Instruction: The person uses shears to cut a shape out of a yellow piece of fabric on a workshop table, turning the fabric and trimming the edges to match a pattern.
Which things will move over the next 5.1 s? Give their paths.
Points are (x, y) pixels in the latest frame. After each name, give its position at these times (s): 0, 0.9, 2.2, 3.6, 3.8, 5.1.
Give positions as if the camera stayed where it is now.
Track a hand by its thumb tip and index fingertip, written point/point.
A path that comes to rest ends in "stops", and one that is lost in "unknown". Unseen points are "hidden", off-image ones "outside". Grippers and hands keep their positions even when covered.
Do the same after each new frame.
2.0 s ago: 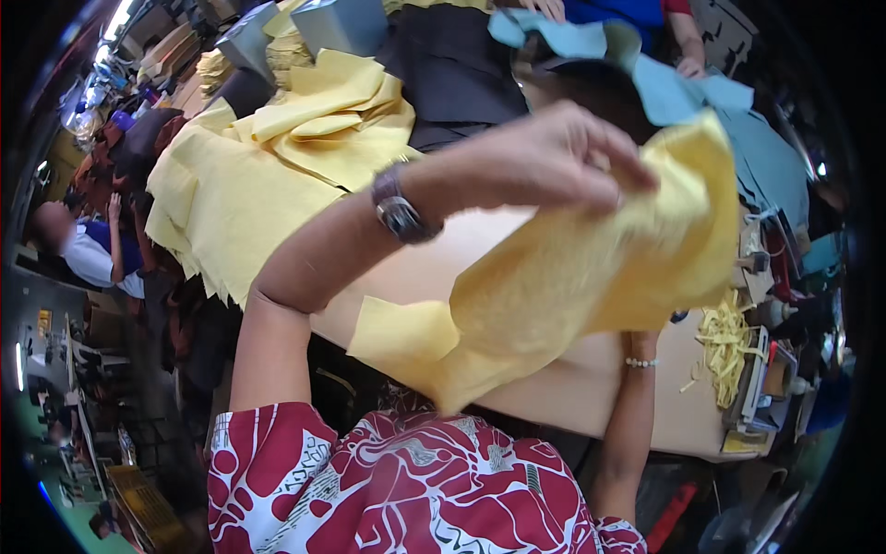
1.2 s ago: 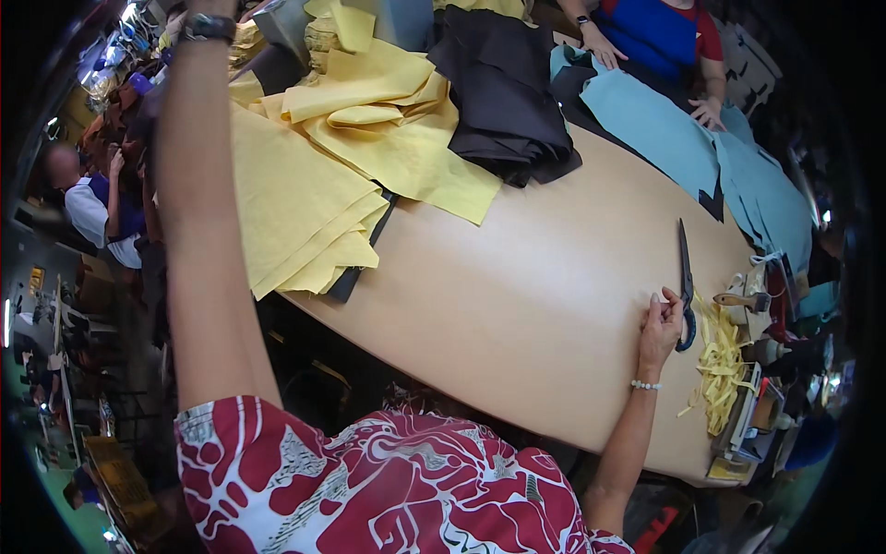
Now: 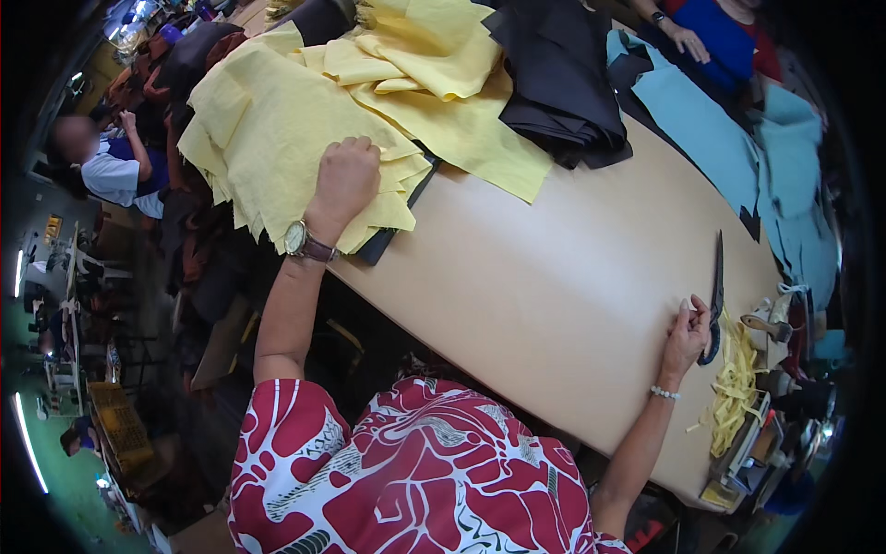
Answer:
large notched yellow fabric piece: (284, 138) (315, 140) (753, 181) (634, 296) (628, 294) (576, 310)
large black shears: (718, 305) (718, 305) (718, 305) (718, 305) (718, 305) (603, 468)
left hand: (375, 161)/(369, 155) (324, 11)/outside outside (668, 104)/(664, 96) (669, 122)/(665, 99) (604, 405)/(618, 398)
right hand: (685, 303)/(690, 297) (676, 263)/(682, 255) (799, 215)/(820, 205) (543, 414)/(554, 412) (547, 412)/(557, 404) (554, 515)/(564, 520)

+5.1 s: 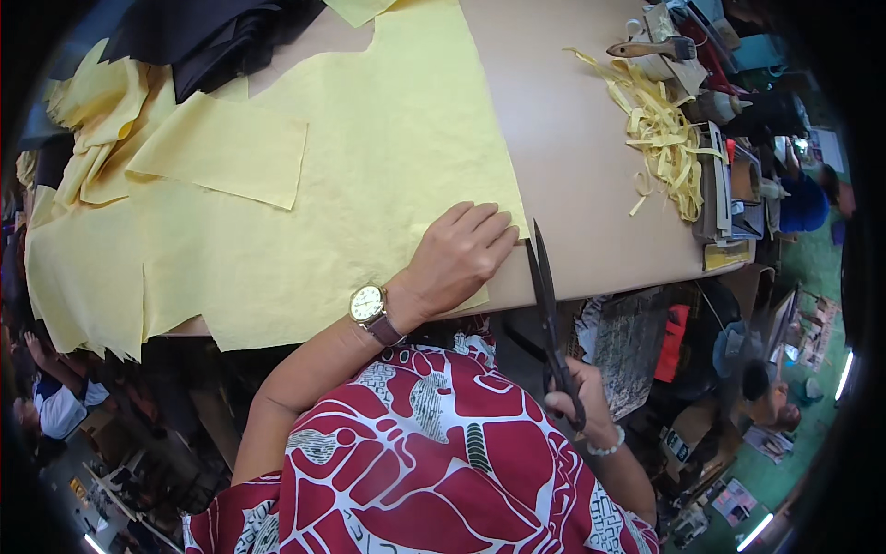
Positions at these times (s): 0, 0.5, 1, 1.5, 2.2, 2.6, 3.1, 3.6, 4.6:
large notched yellow fabric piece: (367, 187) (362, 193) (365, 197) (364, 200) (365, 204) (366, 206) (365, 205) (365, 208) hidden
large black shears: (548, 319) (538, 301) (535, 300) (535, 296) (532, 294) (533, 295) (528, 275) (525, 279) (529, 262)
left hand: (498, 250)/(510, 231) (501, 257)/(515, 238) (501, 258)/(514, 239) (504, 266)/(517, 247) (504, 279)/(518, 258) (504, 282)/(518, 261) (505, 295)/(519, 273) (508, 297)/(515, 276) unknown
right hand: (538, 394)/(558, 387) (523, 379)/(542, 371) (522, 378)/(540, 378) (522, 375)/(538, 368) (516, 361)/(534, 363) (522, 366)/(535, 367) (517, 337)/(529, 342) (514, 343)/(524, 348) (519, 315)/(514, 322)

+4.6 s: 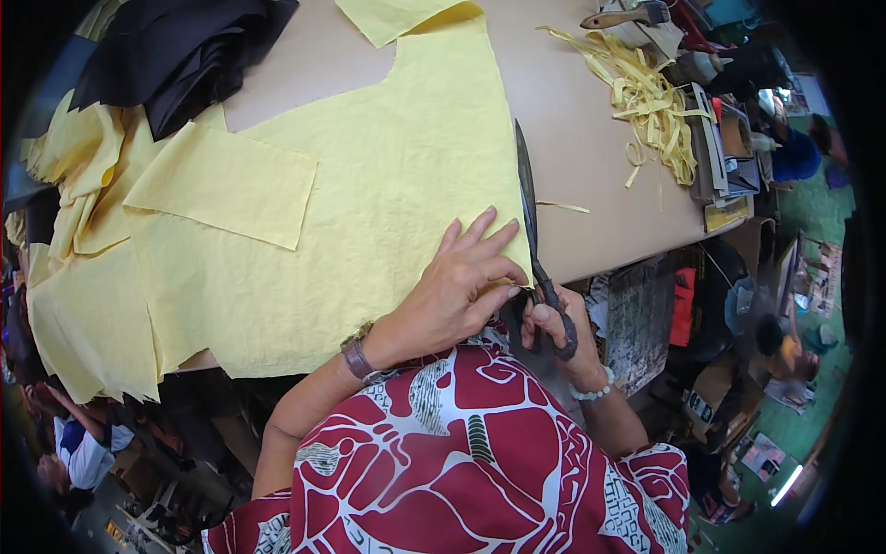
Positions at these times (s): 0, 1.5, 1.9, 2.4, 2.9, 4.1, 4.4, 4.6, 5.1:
large notched yellow fabric piece: hidden (374, 222) (376, 221) (375, 224) (375, 225) (387, 213) (406, 219) (408, 237) (379, 240)
large black shears: (533, 252) (535, 248) (533, 253) (534, 255) (534, 223) (531, 235) (534, 236) (533, 241) (531, 256)
right hand: (530, 305)/(525, 311) (529, 293)/(520, 299) (527, 295)/(516, 303) (528, 296)/(522, 305) (533, 266)/(526, 281) (523, 277)/(519, 291) (527, 277)/(526, 295) (522, 281)/(526, 297) (525, 298)/(524, 310)

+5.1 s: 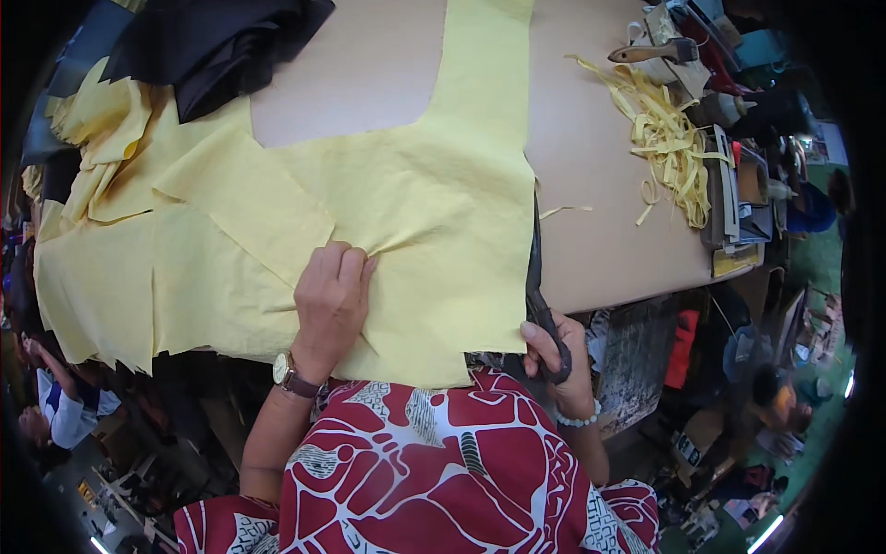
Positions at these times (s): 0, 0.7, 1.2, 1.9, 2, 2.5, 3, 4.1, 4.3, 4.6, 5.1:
large notched yellow fabric piece: (388, 249) (386, 299) (394, 296) (396, 298) (395, 299) (397, 299) (399, 303) (396, 310) stops
large black shears: (534, 284) (519, 300) (521, 283) (520, 274) (519, 271) (520, 280) (518, 284) (518, 271) (521, 257) stops
left hand: (372, 264)/(361, 262) (472, 221)/(470, 190) (476, 212)/(473, 201) (483, 218)/(489, 197) (483, 218)/(488, 196) (483, 219)/(489, 197) (483, 220)/(489, 198) (483, 230)/(484, 217) (483, 232)/(485, 217) (484, 231)/(486, 216) (485, 233)/(491, 214)
right hand: (523, 324)/(520, 336) (511, 354)/(523, 362) (525, 345)/(525, 354) (524, 336)/(519, 344) (524, 334)/(518, 342) (516, 337)/(514, 345) (509, 343)/(511, 348) (507, 322)/(508, 333) (519, 312)/(514, 326) (521, 312)/(515, 327) (514, 317)/(511, 326)

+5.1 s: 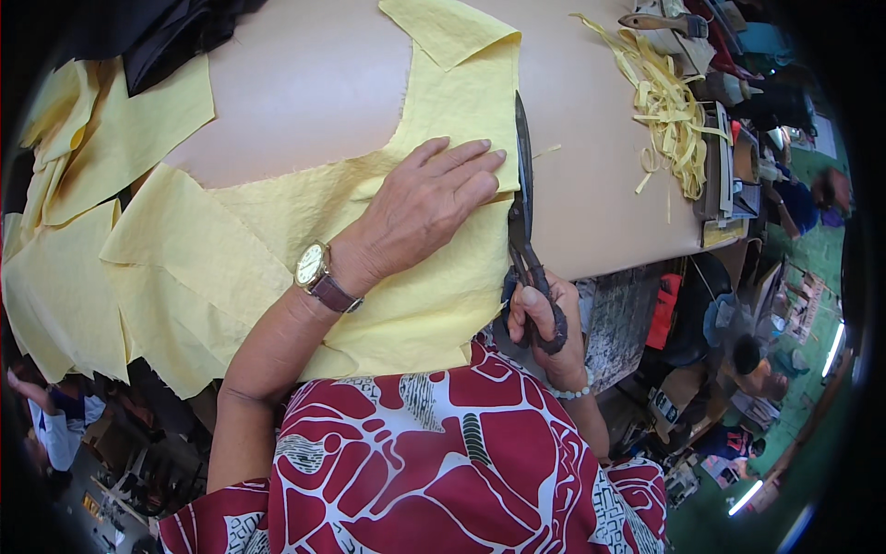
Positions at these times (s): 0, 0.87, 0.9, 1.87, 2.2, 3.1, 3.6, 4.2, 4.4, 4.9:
large notched yellow fabric piece: (385, 288) (384, 290) (384, 290) (363, 250) (356, 247) (353, 249) (360, 301) (353, 283) stops
large black shears: (521, 229) (519, 231) (519, 231) (516, 221) (518, 213) (518, 207) (504, 263) (513, 226) stops
left hand: (481, 198)/(489, 176) (481, 202)/(481, 186) (481, 202)/(480, 187) (483, 94)/(476, 31) (488, 105)/(470, 21) (483, 103)/(451, 13) (442, 174)/(439, 127) (465, 166)/(436, 39) (466, 158)/(436, 37) (472, 128)/(451, 31)
right hand: (516, 290)/(510, 298) (509, 285)/(508, 296) (509, 284)/(508, 296) (508, 271)/(499, 284) (509, 261)/(502, 278) (506, 245)/(500, 263) (490, 315)/(502, 324) (524, 289)/(513, 298) (529, 277)/(514, 284) (532, 289)/(524, 294)

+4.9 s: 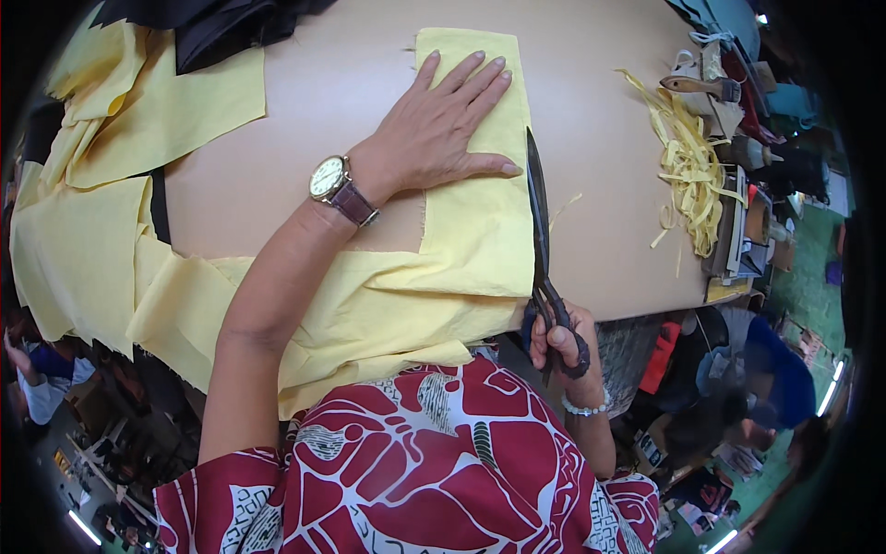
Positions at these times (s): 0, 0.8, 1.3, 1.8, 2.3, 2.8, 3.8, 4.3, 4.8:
large black shears: (540, 263) (539, 260) (539, 261) (540, 233) (541, 232) (539, 237) (536, 211) (534, 170) (535, 171)
right hand: (547, 329)/(537, 331) (535, 320)/(534, 324) (529, 319)/(532, 322) (537, 287)/(531, 296) (543, 284)/(532, 294) (534, 282)/(522, 289) (525, 252)/(523, 267) (528, 207)/(525, 234) (522, 206)/(522, 237)

